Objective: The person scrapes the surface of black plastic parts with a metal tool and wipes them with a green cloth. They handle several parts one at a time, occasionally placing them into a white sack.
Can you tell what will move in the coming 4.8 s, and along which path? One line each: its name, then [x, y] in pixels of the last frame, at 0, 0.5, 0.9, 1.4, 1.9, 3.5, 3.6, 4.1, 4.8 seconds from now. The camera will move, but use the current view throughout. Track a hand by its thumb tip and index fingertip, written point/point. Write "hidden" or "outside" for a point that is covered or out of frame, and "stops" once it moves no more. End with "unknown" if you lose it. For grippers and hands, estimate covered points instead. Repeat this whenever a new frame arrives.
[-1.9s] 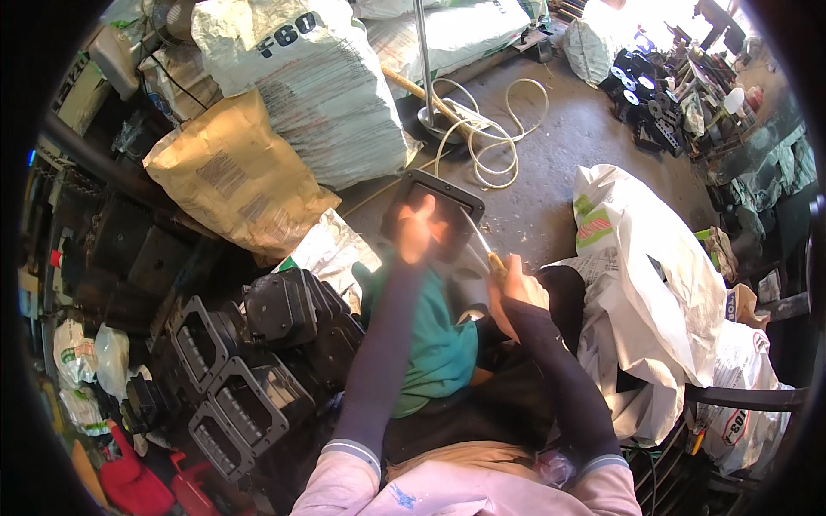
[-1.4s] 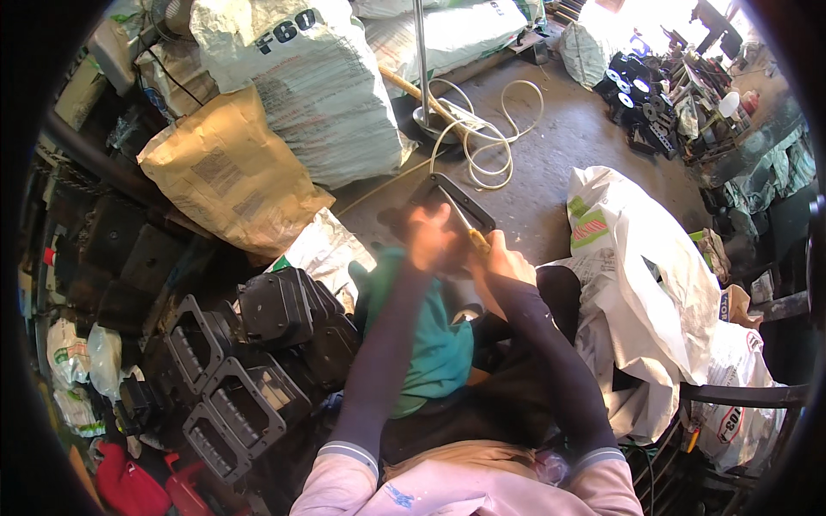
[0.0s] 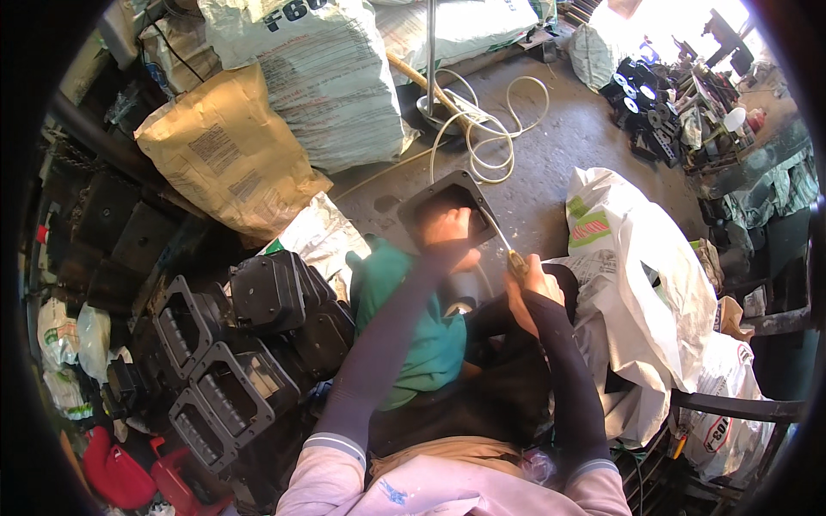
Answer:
black plastic housing: [447, 215] [453, 222] [464, 226] [447, 306] [265, 486] outside outside hidden hidden
metal air blow gun with brass handle: [512, 258] [514, 262] [496, 266] hidden hidden hidden hidden [470, 339] [470, 339]
left hand: [471, 249]/[465, 214] [453, 258]/[467, 232] [462, 263]/[474, 236] [483, 334]/[450, 288] [246, 498]/[253, 482] outside outside [241, 472]/[231, 466] [622, 266]/[602, 237]
right hand: [507, 279]/[524, 270] [508, 279]/[522, 270] [495, 286]/[505, 273] [493, 285]/[497, 282] [472, 289]/[476, 283] [481, 294]/[486, 285] [483, 294]/[489, 285] [475, 306]/[481, 284] [694, 274]/[722, 245]

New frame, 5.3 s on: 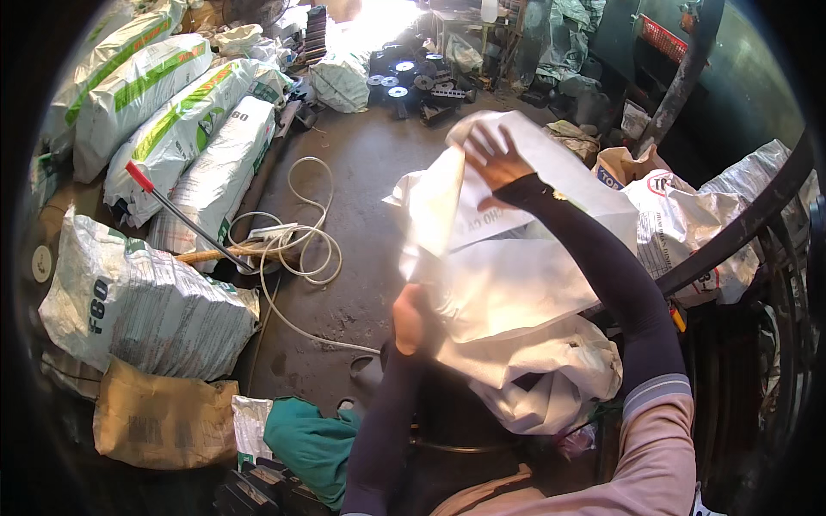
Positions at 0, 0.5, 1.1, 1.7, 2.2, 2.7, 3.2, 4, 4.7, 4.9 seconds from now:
large white woven sack: [510, 245] [505, 243] [477, 259] [497, 257] [473, 252] [473, 257] [469, 241] [494, 204] [481, 220] [483, 217]
left hand: [419, 281]/[438, 276] [424, 260]/[445, 252] [369, 263]/[334, 244] [421, 228]/[417, 223] [388, 214]/[399, 222] [392, 220]/[383, 213] [422, 246]/[407, 228] [470, 208]/[457, 216] [467, 201]/[422, 161] [417, 187]/[393, 187]
right hand: [481, 206]/[460, 151] [493, 176]/[484, 171] [450, 160]/[456, 162] [493, 215]/[498, 175] [503, 230]/[503, 189] [528, 201]/[525, 201] [546, 164]/[541, 159] [562, 97]/[562, 93] [530, 184]/[539, 175] [554, 182]/[537, 174]

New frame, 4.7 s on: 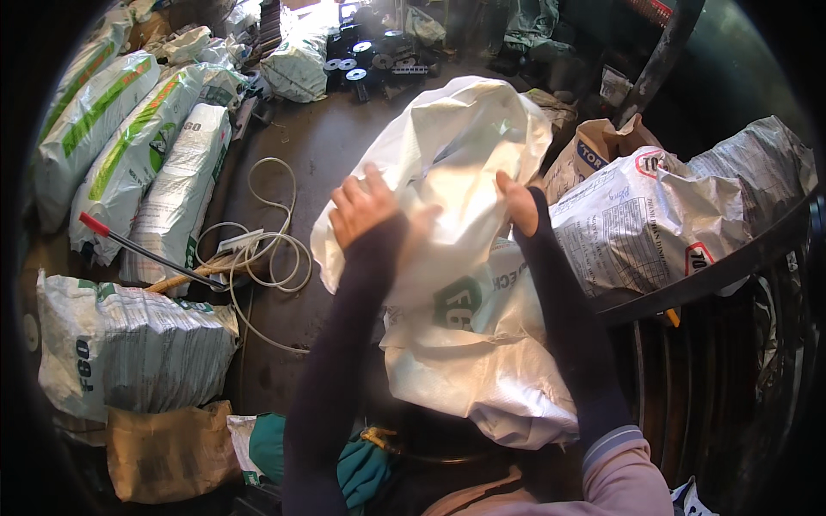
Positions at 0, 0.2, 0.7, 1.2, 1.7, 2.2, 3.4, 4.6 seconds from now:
large white woven sack: [445, 219] [449, 212] [452, 225] [462, 224] [480, 218] [478, 211] [466, 186] [446, 196]
clear plastic bag: hidden hidden hidden hidden [431, 200] [419, 199] [223, 260] [192, 355]
black plastic housing: hidden hidden hidden hidden hidden hidden [257, 299] [223, 366]
left hand: [422, 208]/[365, 168] [368, 192]/[343, 195] [312, 209]/[321, 205] [366, 261]/[370, 253] [359, 260]/[358, 284] [365, 284]/[360, 284] [333, 346]/[302, 307] [210, 381]/[212, 368]
right hand: [500, 172]/[510, 160] [528, 166]/[508, 158] [553, 178]/[571, 155] [482, 123]/[497, 81] [443, 256]/[443, 255] [426, 180]/[426, 167] [115, 149]/[145, 120] [221, 331]/[212, 316]

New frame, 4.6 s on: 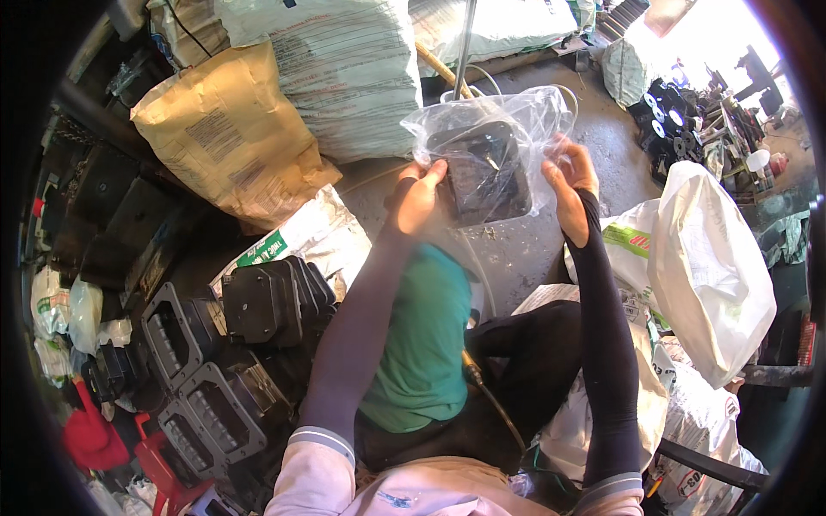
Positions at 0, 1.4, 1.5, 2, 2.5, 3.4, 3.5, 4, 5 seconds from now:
clear plastic bag: [488, 135] [175, 54] [149, 53] [159, 73] hidden hidden hidden hidden hidden
black plastic housing: [481, 174] [372, 280] [373, 280] [368, 280] [369, 276] hidden hidden hidden hidden
black plastic housing in clear wrap: hidden hidden hidden hidden hidden [671, 266] [671, 266] [671, 266] [749, 275]
left hand: [442, 162]/[443, 156] [130, 42]/[131, 46] [110, 43]/[109, 44] [145, 96]/[146, 79] [178, 27]/[157, 40] [532, 262]/[525, 249] [532, 257]/[526, 243] [540, 261]/[534, 244] [545, 248]/[540, 236]
right hand: [545, 167]/[550, 150] [402, 294]/[408, 291] [400, 293]/[405, 290] [391, 288]/[395, 283] [394, 276]/[397, 268] [623, 297]/[620, 289] [622, 293]/[616, 286] [621, 265]/[626, 275] [770, 281]/[767, 285]

